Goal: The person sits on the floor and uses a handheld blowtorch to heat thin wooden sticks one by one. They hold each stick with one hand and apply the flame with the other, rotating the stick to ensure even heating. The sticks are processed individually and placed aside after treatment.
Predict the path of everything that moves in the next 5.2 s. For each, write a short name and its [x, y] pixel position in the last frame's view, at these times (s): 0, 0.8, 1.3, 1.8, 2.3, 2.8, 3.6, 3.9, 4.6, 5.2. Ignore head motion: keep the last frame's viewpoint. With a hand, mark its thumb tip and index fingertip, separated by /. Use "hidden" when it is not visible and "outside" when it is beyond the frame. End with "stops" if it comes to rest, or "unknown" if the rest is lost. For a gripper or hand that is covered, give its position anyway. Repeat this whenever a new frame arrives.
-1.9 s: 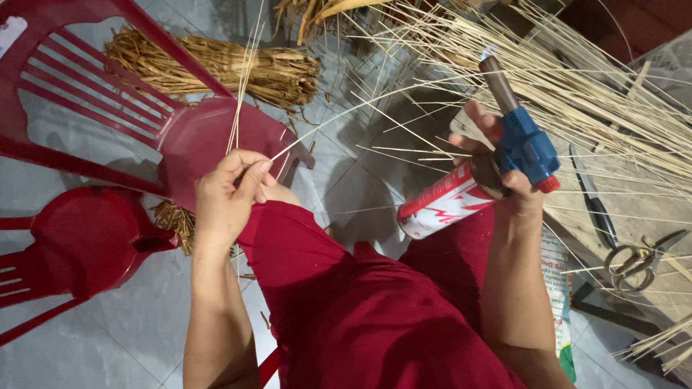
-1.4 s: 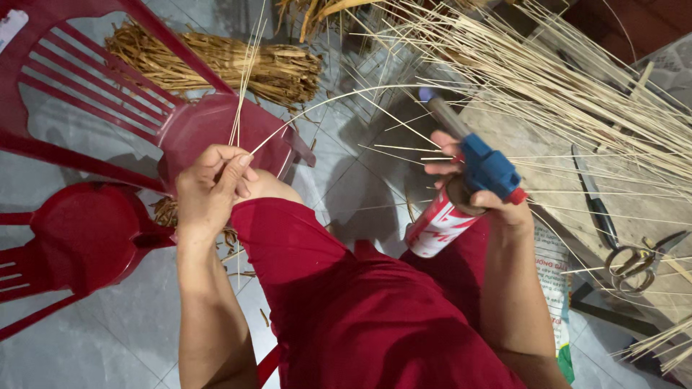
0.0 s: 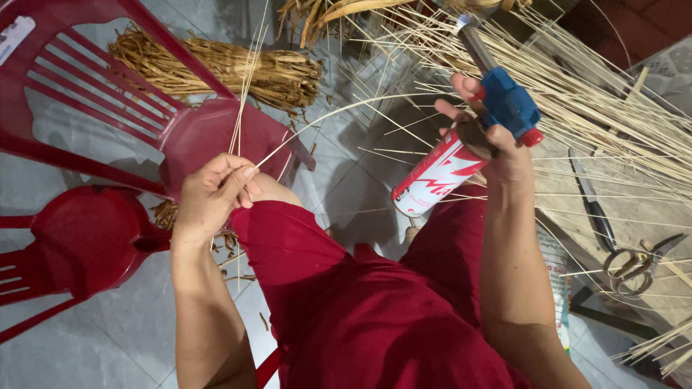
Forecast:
blue blowtorch on red-and-white gas can: [479, 138] [438, 157] [427, 179] [408, 212] [431, 192] [418, 204] [458, 177] [436, 194] [490, 155] [503, 145]
long thin pale stick: [368, 102] [335, 125] [371, 122] [374, 100] [380, 105] [382, 103] [393, 98] [390, 97] [401, 91] [400, 90]
left hand: [251, 168]/[255, 172] [289, 171]/[253, 126] [335, 148]/[341, 142] [318, 156]/[328, 154] [317, 161]/[327, 159] [317, 161]/[327, 159] [314, 165]/[324, 165] [314, 167]/[322, 165] [311, 169]/[320, 167] [308, 171]/[318, 169]
right hand: [494, 133]/[470, 82] [433, 156]/[426, 111] [425, 188]/[415, 126] [405, 237]/[381, 191] [432, 203]/[415, 154] [415, 222]/[395, 172] [457, 181]/[451, 129] [434, 210]/[414, 158] [496, 153]/[493, 101] [509, 138]/[506, 95]

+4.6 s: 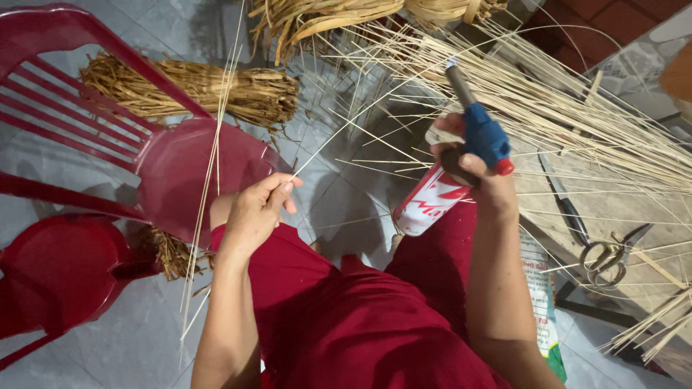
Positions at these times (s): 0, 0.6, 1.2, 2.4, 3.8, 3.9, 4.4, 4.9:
blue blowtorch on red-and-white gas can: [461, 162] [473, 152] [445, 152] [413, 186] [407, 187] [418, 176] [432, 172] [443, 163]
long thin pale stick: [373, 105] [372, 104] [358, 132] [314, 126] [308, 134] [307, 135] [313, 130] [309, 133]
left hand: [290, 185]/[300, 183] [287, 187]/[297, 184] [283, 196]/[295, 196] [290, 147]/[298, 146] [284, 161]/[291, 162] [282, 162]/[290, 163] [280, 165]/[288, 166] [276, 169]/[284, 170]
right hand: [465, 161]/[460, 111] [477, 146]/[472, 104] [451, 153]/[437, 93] [403, 201]/[391, 151] [400, 194]/[385, 147] [412, 183]/[402, 135] [428, 173]/[416, 126] [441, 163]/[433, 120]

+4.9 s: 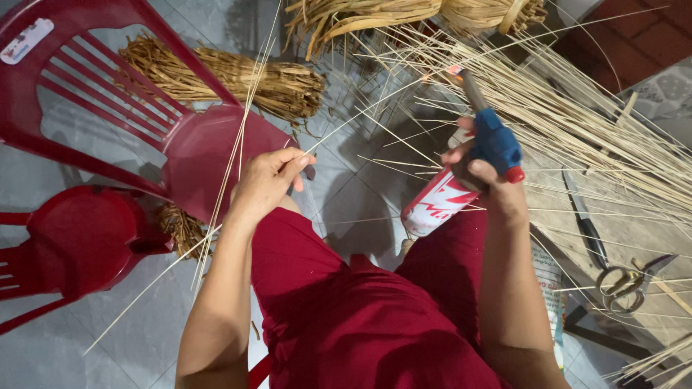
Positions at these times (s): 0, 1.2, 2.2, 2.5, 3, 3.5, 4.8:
blue blowtorch on red-and-white gas can: [472, 168] [437, 165] [445, 182] [435, 196] [458, 176] [466, 168] [489, 155]
long thin pale stick: [341, 126] [397, 135] [353, 127] [349, 131] stops
left hand: [305, 158]/[312, 160] [360, 153]/[366, 136] [330, 143]/[333, 141] [328, 147]/[331, 144] [323, 151]/[326, 147] [317, 156]/[321, 151] [302, 166]/[307, 164]
right hand: [471, 167]/[466, 124] [438, 168]/[430, 112] [442, 189]/[434, 138] [435, 205]/[418, 155] [457, 177]/[446, 129] [468, 169]/[458, 122] [497, 150]/[488, 104]

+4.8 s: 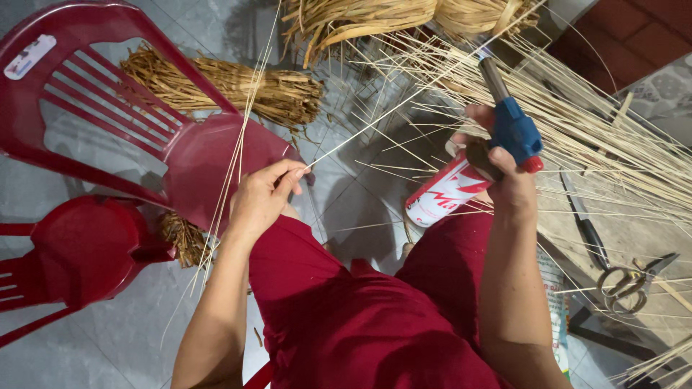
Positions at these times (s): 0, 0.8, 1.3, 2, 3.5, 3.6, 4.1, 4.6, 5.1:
blue blowtorch on red-and-white gas can: [487, 158] [472, 156] [468, 171] [448, 191] [443, 181] [439, 179] [427, 180] [465, 184] [459, 189]
long thin pale stick: [346, 142] [397, 153] [407, 124] [367, 122] [383, 142] [387, 147] [393, 149] [351, 141] [347, 145]
left hand: [301, 172]/[307, 170] [336, 186]/[342, 173] [377, 138]/[381, 134] [338, 141]/[342, 137] [347, 165]/[348, 164] [350, 169]/[351, 167] [373, 165]/[377, 155] [338, 153]/[342, 147] [332, 157]/[335, 153]
right hand: [494, 153]/[485, 108] [479, 158]/[471, 108] [473, 175]/[461, 118] [452, 200]/[436, 147] [450, 191]/[428, 133] [442, 188]/[425, 130] [430, 192]/[412, 132] [472, 192]/[457, 133] [463, 197]/[449, 139]

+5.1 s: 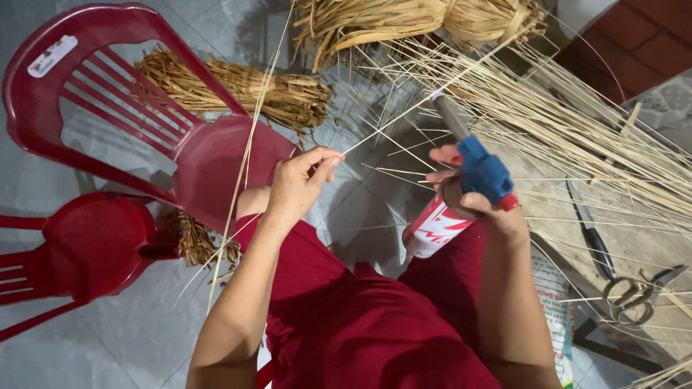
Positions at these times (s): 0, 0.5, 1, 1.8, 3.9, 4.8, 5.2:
blue blowtorch on red-and-white gas can: [463, 194] [469, 186] [499, 170] [463, 191] hidden [626, 300] [632, 289]
long thin pale stick: [351, 148] [350, 147] [350, 150] [345, 150] [270, 131] [518, 204] [532, 193]
left hand: [336, 160]/[339, 156] [331, 162]/[334, 155] [330, 165]/[332, 159] [326, 165]/[329, 159] [261, 146]/[269, 138] [544, 225]/[562, 229] [538, 204]/[547, 200]
right hand: [467, 202]/[453, 144] [474, 196]/[459, 144] [504, 170]/[501, 116] [465, 201]/[446, 146] unknown

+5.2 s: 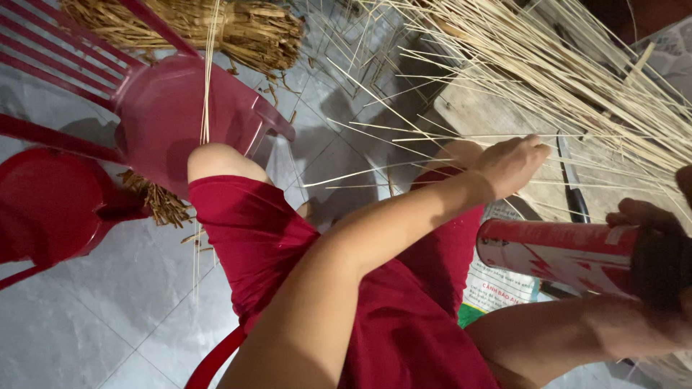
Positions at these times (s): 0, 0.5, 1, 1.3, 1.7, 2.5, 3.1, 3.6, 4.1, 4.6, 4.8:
blue blowtorch on red-and-white gas can: [616, 261] [595, 247] [535, 223] [456, 200] [440, 198] [424, 201] [424, 200] [423, 198] [415, 196] [399, 153] [393, 142]
thin pale stick: [204, 124] [204, 124] [204, 124] [204, 124] [204, 124] [191, 162] [178, 162] [178, 173] [200, 184] [212, 145] [216, 140]
left hand: [523, 163]/[533, 159] [510, 174]/[530, 167] [183, 133]/[179, 124] [189, 166]/[193, 163] [206, 168]/[203, 166] [184, 170]/[183, 172] [174, 168]/[172, 166] [174, 178]/[171, 178] [186, 179]/[183, 179] [207, 170]/[205, 161] [216, 167]/[211, 162]
right hand: outside/[674, 212] [670, 256]/[655, 195] [568, 218]/[578, 164] [460, 211]/[469, 136] [437, 208]/[447, 141] [420, 211]/[426, 140] [420, 208]/[423, 146] [419, 206]/[421, 143] [416, 203]/[413, 140] [392, 155]/[394, 97] [379, 142]/[382, 87]

